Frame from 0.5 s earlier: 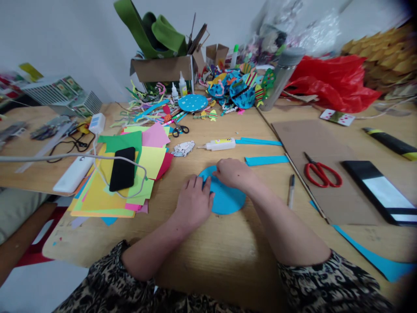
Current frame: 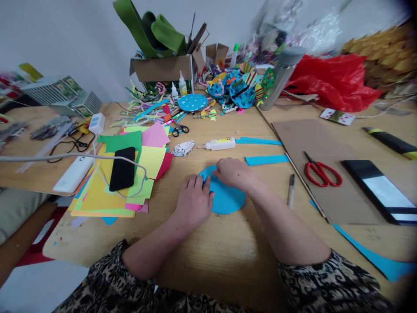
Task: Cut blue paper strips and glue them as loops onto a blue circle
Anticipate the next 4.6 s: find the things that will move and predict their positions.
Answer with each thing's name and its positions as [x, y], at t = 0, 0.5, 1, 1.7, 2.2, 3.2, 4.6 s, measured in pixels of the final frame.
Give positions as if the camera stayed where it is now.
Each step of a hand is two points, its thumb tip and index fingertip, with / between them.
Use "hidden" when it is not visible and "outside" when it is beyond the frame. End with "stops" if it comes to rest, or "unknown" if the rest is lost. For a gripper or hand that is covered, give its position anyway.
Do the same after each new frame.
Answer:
left hand: [213, 193]/[209, 177] [212, 193]/[210, 178] [210, 192]/[210, 178] [210, 191]/[210, 178] [213, 192]/[209, 178] [212, 191]/[209, 180] [216, 195]/[219, 186]
right hand: [215, 171]/[218, 171] [215, 171]/[218, 170] [215, 172]/[218, 171] [220, 170]/[226, 174] stops

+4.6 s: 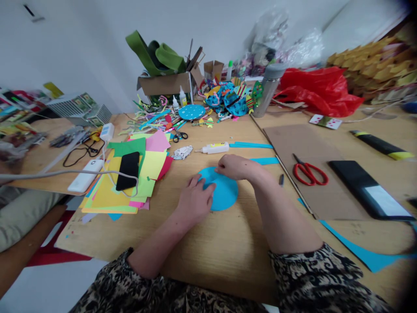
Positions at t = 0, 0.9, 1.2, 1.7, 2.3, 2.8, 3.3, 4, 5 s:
left hand: [211, 194]/[214, 186] [210, 193]/[213, 180] stops

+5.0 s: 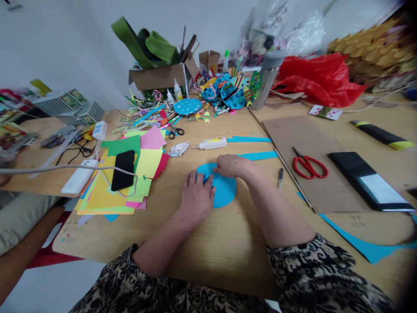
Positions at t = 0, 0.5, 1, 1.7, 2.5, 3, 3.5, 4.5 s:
narrow blue paper strip: [210, 173] [214, 172] [214, 172] [215, 172] [217, 173] [215, 173] [216, 174] [219, 176]
left hand: [214, 188]/[212, 176] [214, 187]/[212, 176] [215, 187]/[212, 175] [216, 188]/[212, 176] [215, 190]/[215, 176] [216, 192]/[219, 180] [215, 191]/[217, 183] [223, 193]/[222, 176]
right hand: [214, 171]/[218, 168] [217, 169]/[224, 169] [218, 169]/[228, 173] [223, 171]/[230, 177] [225, 171]/[231, 177] [223, 172]/[222, 176] [225, 173]/[225, 175] [230, 174]/[227, 175]

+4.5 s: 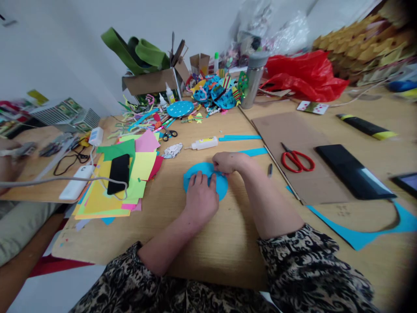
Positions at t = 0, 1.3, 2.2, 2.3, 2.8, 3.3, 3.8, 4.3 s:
left hand: [215, 191]/[214, 174] [210, 191]/[210, 184] [211, 191]/[212, 180] [211, 191]/[211, 181] [206, 190]/[208, 183] [208, 190]/[212, 183] [211, 191]/[212, 179] [211, 190]/[213, 174]
right hand: [221, 172]/[219, 174] [224, 172]/[226, 176] [223, 173]/[227, 174] [223, 172]/[228, 175] [225, 173]/[227, 175] [224, 172]/[226, 175] [223, 172]/[225, 174] [223, 174]/[223, 175]

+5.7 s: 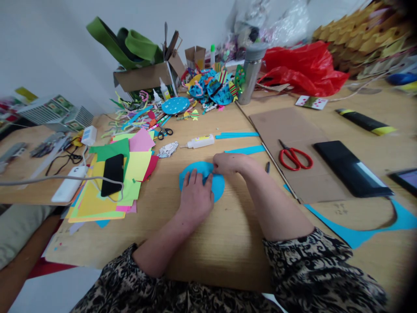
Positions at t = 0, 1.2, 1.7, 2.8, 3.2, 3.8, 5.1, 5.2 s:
narrow blue paper strip: [209, 173] [209, 173] [208, 172] [216, 172] stops
left hand: [211, 190]/[211, 175] [209, 188]/[211, 175] [208, 189]/[211, 175] [207, 183]/[211, 171] [207, 187]/[214, 169] [208, 187]/[214, 170] [215, 189]/[220, 175] [215, 189]/[219, 174]

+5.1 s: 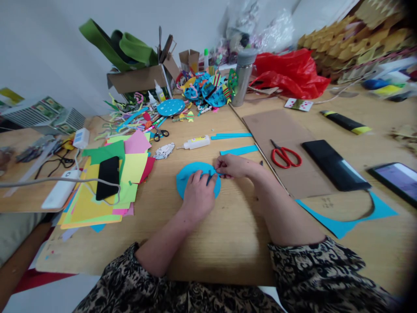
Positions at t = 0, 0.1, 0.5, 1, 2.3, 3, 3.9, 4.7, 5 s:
left hand: [212, 188]/[216, 175] [212, 188]/[216, 174] [211, 188]/[215, 179] [212, 188]/[212, 176] [215, 190]/[216, 173] [213, 190]/[216, 173] [212, 189]/[214, 173] [210, 189]/[211, 184] [211, 189]/[212, 185]

